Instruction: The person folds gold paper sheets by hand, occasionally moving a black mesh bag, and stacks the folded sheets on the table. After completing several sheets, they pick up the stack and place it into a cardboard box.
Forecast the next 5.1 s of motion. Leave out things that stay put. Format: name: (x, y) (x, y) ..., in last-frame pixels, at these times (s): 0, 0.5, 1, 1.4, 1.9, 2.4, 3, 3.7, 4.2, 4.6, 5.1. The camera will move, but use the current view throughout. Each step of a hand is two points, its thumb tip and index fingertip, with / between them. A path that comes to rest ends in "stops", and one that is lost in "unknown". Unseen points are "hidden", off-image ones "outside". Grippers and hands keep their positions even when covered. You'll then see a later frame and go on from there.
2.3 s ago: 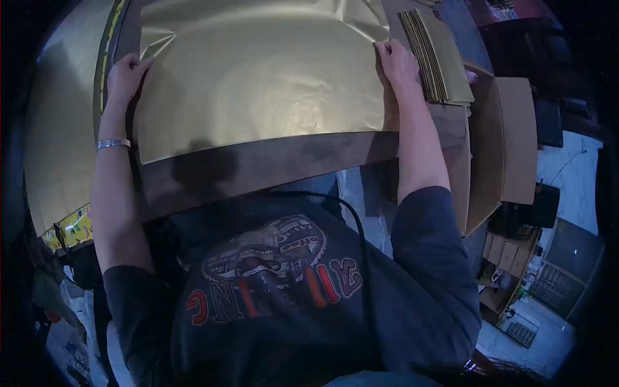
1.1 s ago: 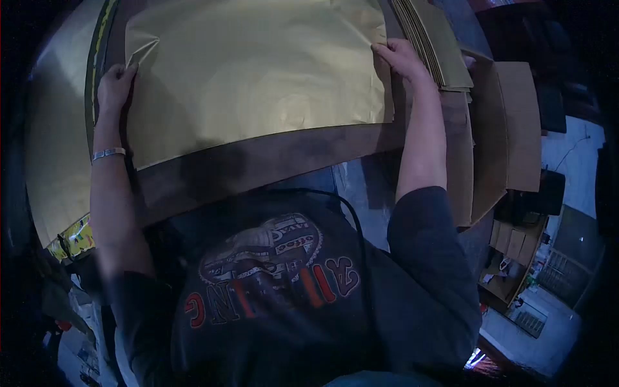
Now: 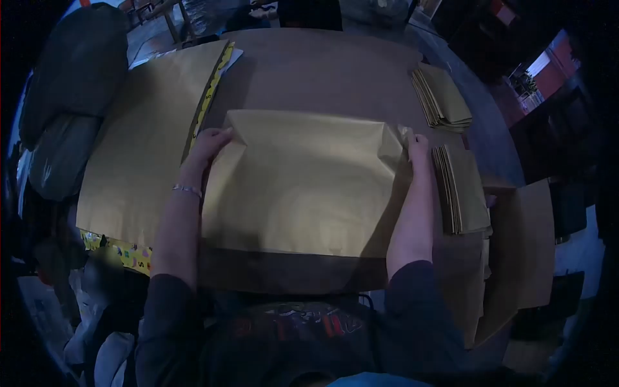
gold paper sheet: (308, 184) (349, 163) (415, 213) (410, 207) (373, 189) (289, 263) (300, 297) (284, 306) (323, 211) (319, 189) (307, 192)
left hand: (230, 130)/(230, 137) (217, 106)/(216, 116) (250, 115)/(254, 129) (251, 135)/(274, 137) (168, 122)/(180, 118) (64, 229)/(69, 203) (72, 230)/(76, 212) (68, 253)/(68, 233) (220, 139)/(227, 150) (238, 173)/(233, 172) (113, 295)/(111, 308)
right hand: (408, 131)/(409, 143) (459, 117)/(453, 127) (575, 226)/(559, 219) unknown

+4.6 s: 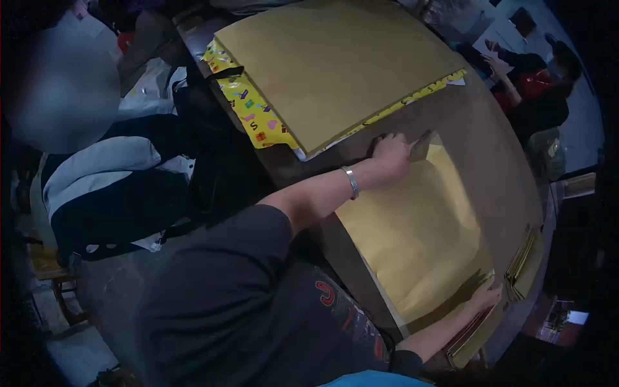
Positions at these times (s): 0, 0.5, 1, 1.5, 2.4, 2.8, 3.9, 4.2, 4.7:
gold paper sheet: (421, 232) (404, 232) stops
black mesh bag: (208, 111) (208, 111) (201, 115) (186, 123) (413, 268) (407, 281) (407, 290) (413, 279) (481, 252)
left hand: (403, 163)/(401, 159) (186, 115)/(167, 121) (200, 113)/(196, 116) (170, 114)/(174, 115) (378, 271)/(409, 237) (381, 286)/(401, 261) (299, 290)/(340, 276) (327, 281)/(346, 269) (410, 194)/(434, 203)
right hand: (492, 272)/(497, 275) (453, 263)/(463, 262) (454, 264)/(463, 264) (454, 263)/(463, 262) (440, 315)/(455, 263) (432, 292)/(440, 269) (422, 333)/(439, 313) (422, 304)/(445, 286) (514, 291)/(534, 260)

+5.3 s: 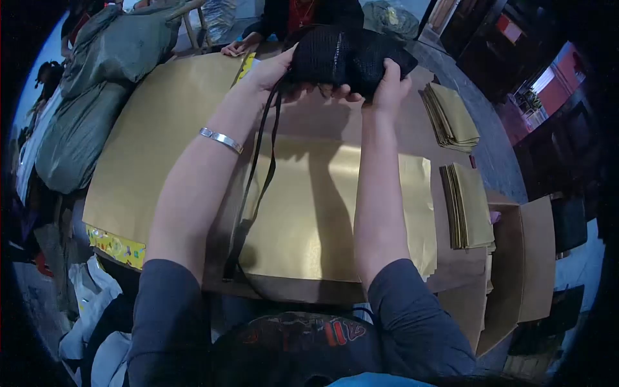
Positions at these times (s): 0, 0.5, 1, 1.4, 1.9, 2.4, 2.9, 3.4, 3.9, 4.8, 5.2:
black mesh bag: (346, 60) (359, 37) (363, 43) (348, 80) (271, 184) (165, 329) (112, 327) (117, 288) (123, 279) (135, 300) (135, 300)
left hand: (304, 45)/(313, 68) (320, 16)/(319, 37) (324, 21)/(319, 43) (306, 60)/(310, 66) (237, 204)/(208, 158) (152, 352)/(145, 317) (131, 339)/(129, 319) (106, 287)/(105, 284) (126, 292)/(126, 294) (247, 276)/(240, 259) (233, 266)/(231, 249)
right hand: (388, 58)/(400, 59) (398, 47)/(402, 55) (398, 49)/(404, 53) (380, 94)/(389, 87) (342, 196)/(358, 148) (203, 306)/(196, 261) (131, 335)/(105, 297) (176, 301)/(156, 283) (247, 276)/(239, 263) (323, 277)/(314, 259) (321, 284)/(311, 264)

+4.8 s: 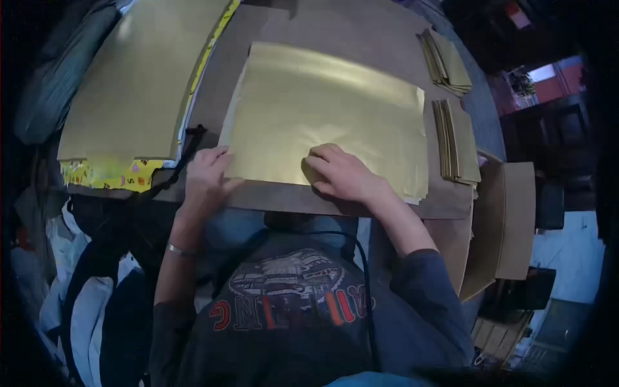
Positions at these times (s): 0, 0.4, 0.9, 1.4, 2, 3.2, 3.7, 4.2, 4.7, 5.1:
gold paper sheet: (329, 121) (329, 121) (319, 123) (313, 119) (311, 121) (333, 127) (345, 128) (332, 129) (330, 123) (321, 121)
left hand: (237, 179)/(231, 156) (221, 168)/(221, 147) (224, 179)/(221, 143) (218, 176)/(217, 143) (206, 165)/(215, 136) (231, 171)/(231, 151) (272, 173)/(274, 154) (307, 189)/(318, 157) (316, 194)/(323, 159) (318, 187)/(322, 160)
right hand: (321, 180)/(312, 158) (319, 188)/(309, 164) (316, 173)/(310, 161) (308, 171)/(306, 164) (304, 170)/(302, 164) (294, 186)/(300, 162) (340, 171)/(349, 151) (400, 148)/(411, 137) (426, 92)/(429, 93) (419, 84)/(422, 90)

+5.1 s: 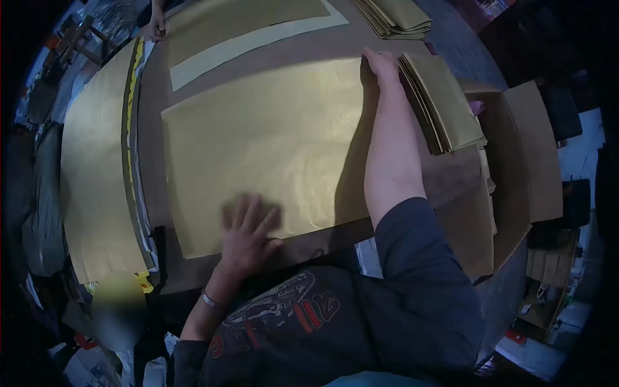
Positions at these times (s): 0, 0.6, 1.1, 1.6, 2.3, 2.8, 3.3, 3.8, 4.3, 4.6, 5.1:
gold paper sheet: (269, 153) (288, 156) (301, 163) (316, 159) (248, 152) (186, 147) (183, 97) (265, 43) (250, 32) (228, 105) (241, 166)
left hand: (279, 242)/(273, 212) (284, 231)/(278, 205) (369, 214)/(376, 186) (375, 201)/(375, 183) (317, 217)/(316, 210) (243, 261)/(237, 241) (55, 176)/(57, 149) (80, 129)/(81, 92) (52, 155)/(57, 103) (130, 203)/(131, 165) (215, 216)/(220, 205)
right hand: (362, 51)/(371, 54) (377, 103)/(384, 89) (408, 132)/(402, 124) (425, 135)/(419, 124) (248, 82)/(253, 63) (247, 31)/(249, 22) outside (421, 67)/(435, 38) (427, 50)/(438, 22) unknown

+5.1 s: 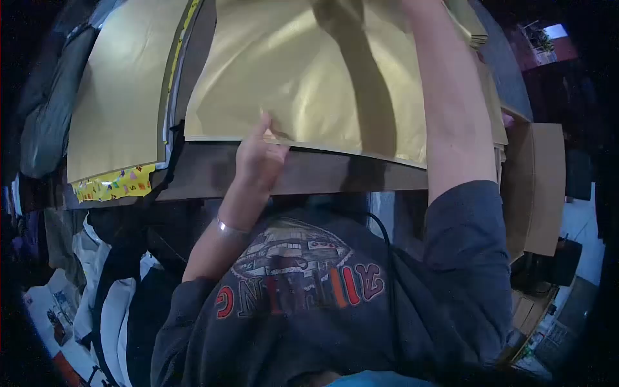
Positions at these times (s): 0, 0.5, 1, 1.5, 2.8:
gold paper sheet: (309, 73) (344, 86) (362, 84) (360, 88) (369, 80)
left hand: (262, 112)/(267, 108) (267, 122)/(278, 122) (339, 142)/(348, 131) (338, 147)/(353, 134) (354, 124)/(346, 122)
right hand: (366, 12)/outside (357, 156)/(361, 142) (370, 155)/(374, 143) (434, 159)/(438, 151) (439, 141)/(454, 123)

